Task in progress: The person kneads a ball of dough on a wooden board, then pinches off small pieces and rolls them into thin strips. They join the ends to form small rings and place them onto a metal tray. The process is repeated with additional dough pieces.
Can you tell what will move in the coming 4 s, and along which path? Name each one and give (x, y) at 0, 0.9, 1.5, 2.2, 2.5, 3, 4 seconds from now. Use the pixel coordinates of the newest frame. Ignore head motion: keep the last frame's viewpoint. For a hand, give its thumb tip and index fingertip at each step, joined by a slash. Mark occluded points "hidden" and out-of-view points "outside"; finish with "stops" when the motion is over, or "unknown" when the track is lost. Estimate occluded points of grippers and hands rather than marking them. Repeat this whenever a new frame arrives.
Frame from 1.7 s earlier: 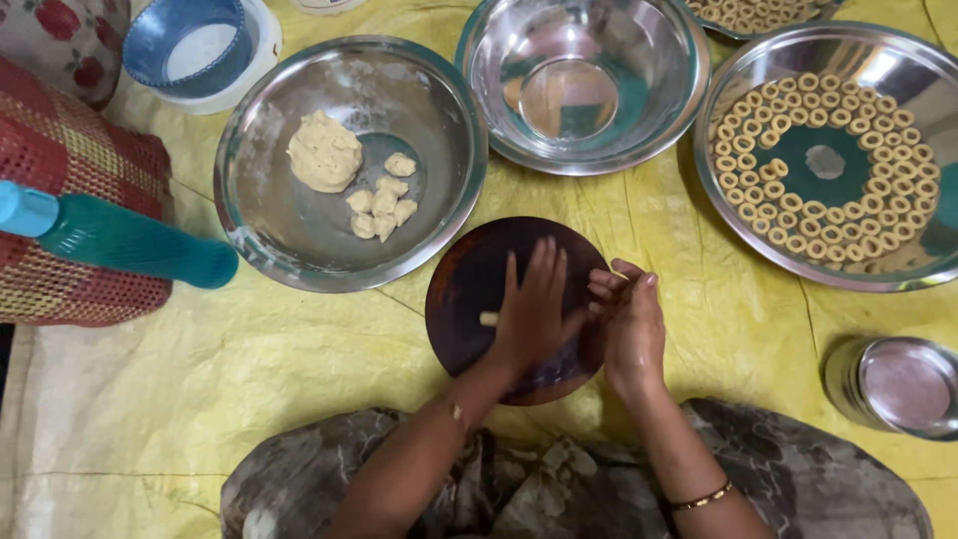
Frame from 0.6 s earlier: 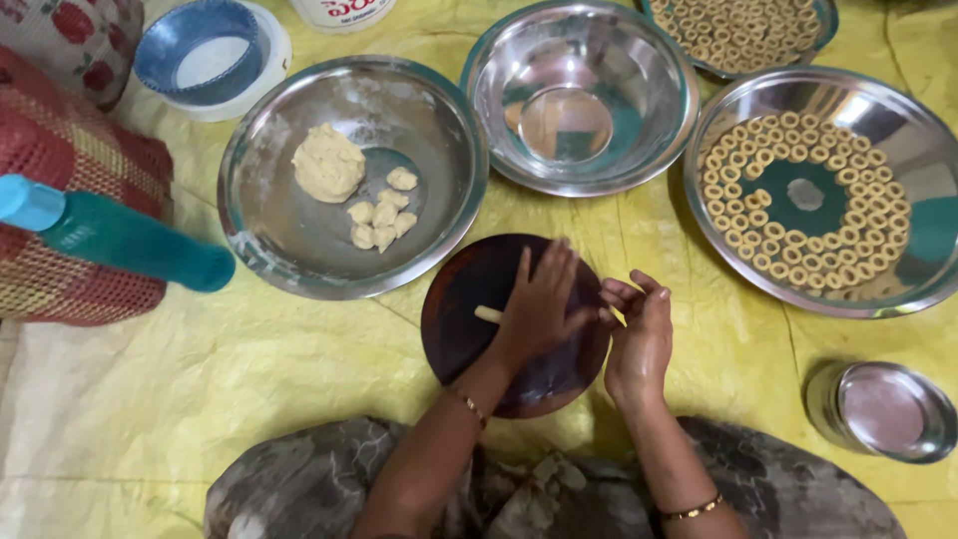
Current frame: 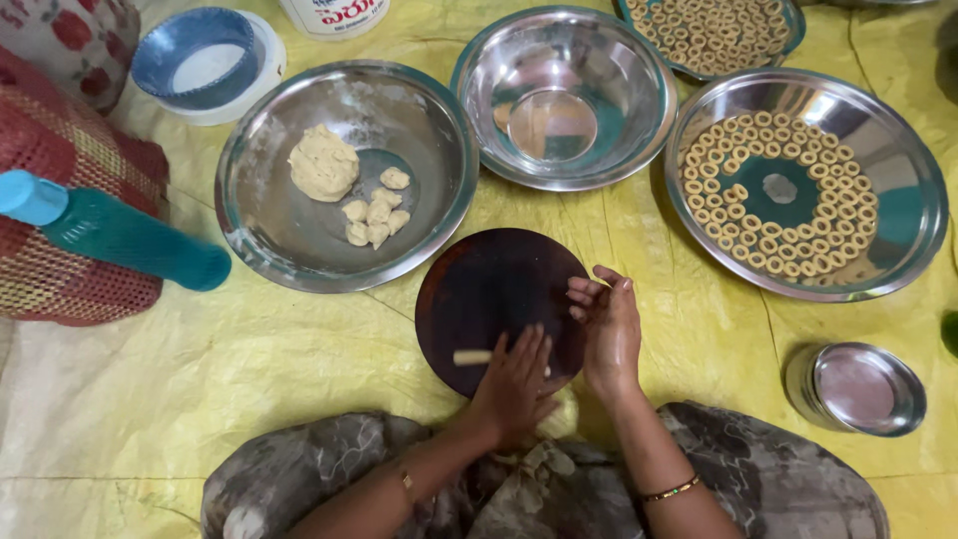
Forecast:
long thin dough strip: (491, 358) (486, 365) (498, 290) (495, 355) (498, 353) (498, 355) hidden
left hand: (563, 399)/(545, 336) (565, 420)/(541, 350) (590, 256)/(559, 204) (499, 365)/(476, 311) (488, 358)/(480, 353) (494, 347)/(498, 358) (390, 295)/(403, 283)
right hand: (629, 279)/(595, 270) (639, 276)/(605, 268) (645, 273)/(612, 264) (569, 293)/(561, 285) (509, 368)/(501, 334) (496, 369)/(492, 348) (491, 371)/(477, 330)

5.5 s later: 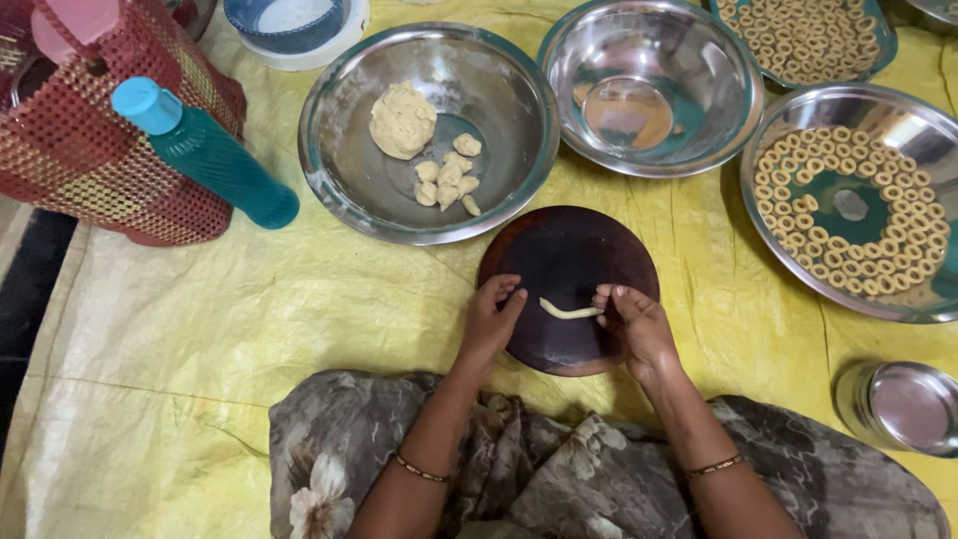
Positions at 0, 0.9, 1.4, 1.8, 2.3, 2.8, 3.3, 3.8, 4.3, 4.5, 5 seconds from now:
left hand: (524, 291)/(520, 278) (569, 311)/(573, 299) (564, 302)/(566, 298) (550, 287)/(563, 300) (555, 290)/(559, 292) (554, 295)/(560, 292) (530, 276)/(536, 306) (552, 300)/(555, 295) (559, 293)/(549, 297) (564, 296)/(553, 295) (558, 294)/(561, 310)
right hand: (616, 289)/(602, 291) (623, 286)/(569, 308) (625, 291)/(564, 308) (624, 292)/(561, 310) (612, 296)/(557, 308) (606, 298)/(557, 305) (625, 295)/(564, 300) (658, 284)/(606, 284) (665, 285)/(621, 276) (667, 285)/(625, 275) (639, 308)/(622, 274)

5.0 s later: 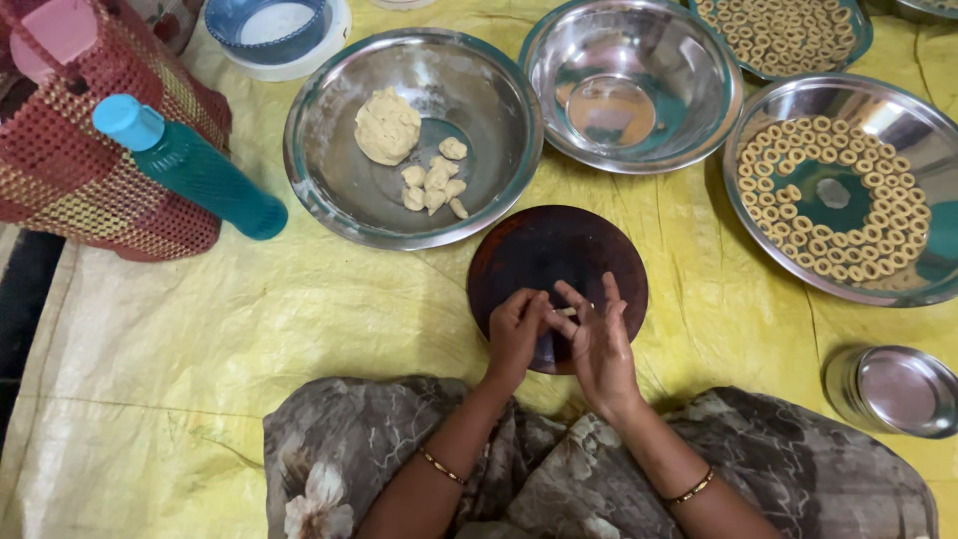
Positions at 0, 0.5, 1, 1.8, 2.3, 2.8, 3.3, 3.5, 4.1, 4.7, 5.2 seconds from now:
left hand: (545, 295)/(549, 311) (562, 308)/(560, 298) (560, 307)/(561, 314) (537, 305)/(545, 294) (519, 288)/(527, 299) (529, 290)/(536, 310) (547, 312)/(579, 293) (553, 325)/(591, 305) (460, 275)/(512, 255) (494, 304)/(550, 291) (488, 289)/(531, 273)
right hand: (624, 305)/(607, 271) (578, 335)/(611, 277) (582, 341)/(598, 284) (632, 302)/(564, 291) (602, 312)/(554, 294) (649, 287)/(602, 269) (587, 299)/(572, 266) (600, 290)/(593, 256) (496, 397)/(503, 338) (531, 313)/(544, 277) (486, 390)/(507, 330)

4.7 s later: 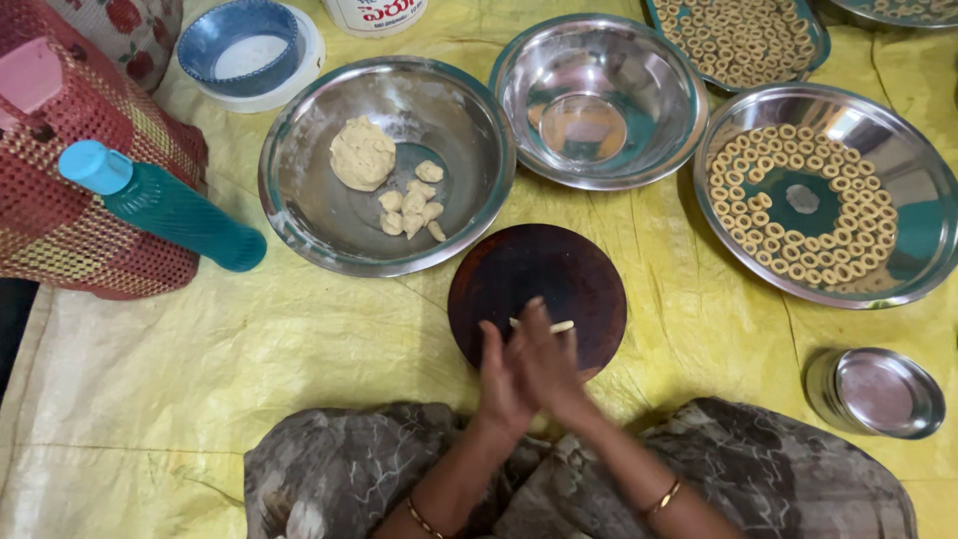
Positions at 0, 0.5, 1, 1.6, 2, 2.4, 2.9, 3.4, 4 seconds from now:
left hand: (481, 325)/(538, 309) (476, 309)/(518, 291) (461, 305)/(507, 292) (498, 322)/(548, 301) (443, 302)/(487, 281) (455, 305)/(508, 289) (530, 322)/(504, 280) (517, 315)/(511, 286) (539, 314)/(539, 294)
right hand: (520, 331)/(532, 294) (476, 414)/(495, 352) (475, 404)/(495, 344) (526, 338)/(547, 297) (479, 398)/(488, 358) (475, 405)/(491, 345) (547, 328)/(516, 312) (530, 367)/(513, 350) (623, 283)/(548, 288)

